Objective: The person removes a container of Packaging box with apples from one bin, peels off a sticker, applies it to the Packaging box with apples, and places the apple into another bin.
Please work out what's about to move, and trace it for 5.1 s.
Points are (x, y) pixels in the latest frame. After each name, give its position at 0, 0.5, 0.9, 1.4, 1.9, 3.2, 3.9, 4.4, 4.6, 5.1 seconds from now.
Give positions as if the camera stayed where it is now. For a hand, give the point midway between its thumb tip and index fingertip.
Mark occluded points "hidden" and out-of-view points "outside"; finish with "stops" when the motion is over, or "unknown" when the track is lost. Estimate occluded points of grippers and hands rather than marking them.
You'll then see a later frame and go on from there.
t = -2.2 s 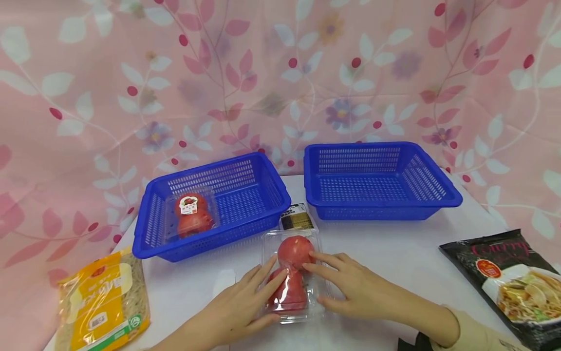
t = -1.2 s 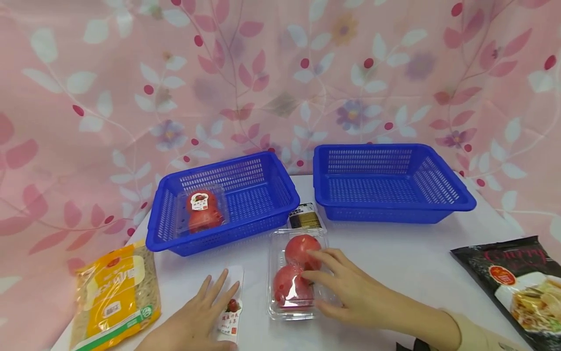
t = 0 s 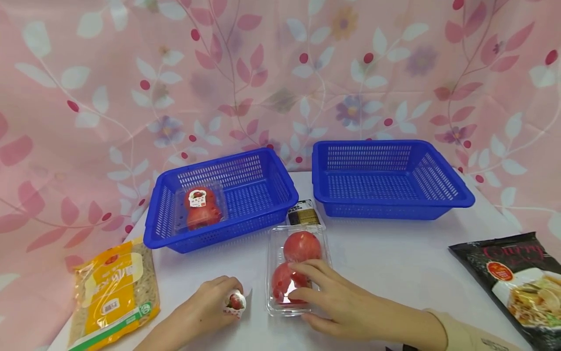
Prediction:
white and red fruit sticker: (234, 303) (261, 261) (307, 262) (310, 271) (309, 281) (306, 258) (305, 254) (300, 256) stops
white sticker backing strip: (243, 296) (263, 247) (309, 243) (310, 253) (304, 251) (254, 263) (233, 289) (234, 311) stops
left hand: (238, 308) (261, 260) (305, 260) (309, 264) (305, 265) (257, 281) (234, 295) (239, 282) (267, 279) (298, 277)
right hand: (294, 311) (292, 278) (311, 251) (317, 260) (317, 265) (315, 249) (304, 241) (299, 249) (298, 247) (299, 261)

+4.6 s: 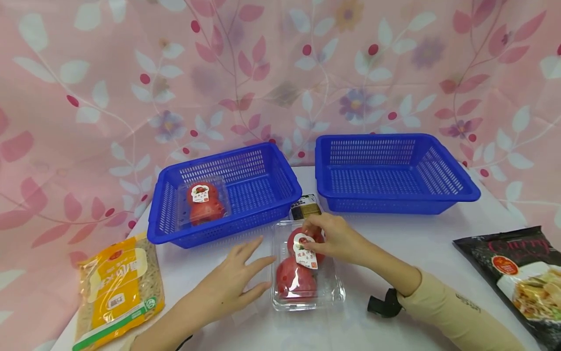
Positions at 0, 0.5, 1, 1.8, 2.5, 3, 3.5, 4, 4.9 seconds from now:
clear plastic box of red apples: (298, 266) (298, 266) (298, 266) (298, 266) (302, 264) (301, 264) (287, 217) (257, 181) (255, 189)
white and red fruit sticker: (305, 252) (307, 254) (304, 253) (304, 255) (304, 251) (304, 252) (290, 208) (258, 166) (255, 176)
left hand: (271, 274) (302, 272) (296, 286) (293, 270) (302, 279) (305, 279) (288, 242) (257, 186) (254, 183)
right hand: (302, 243) (303, 257) (302, 260) (301, 262) (298, 276) (299, 275) (283, 234) (258, 183) (256, 178)

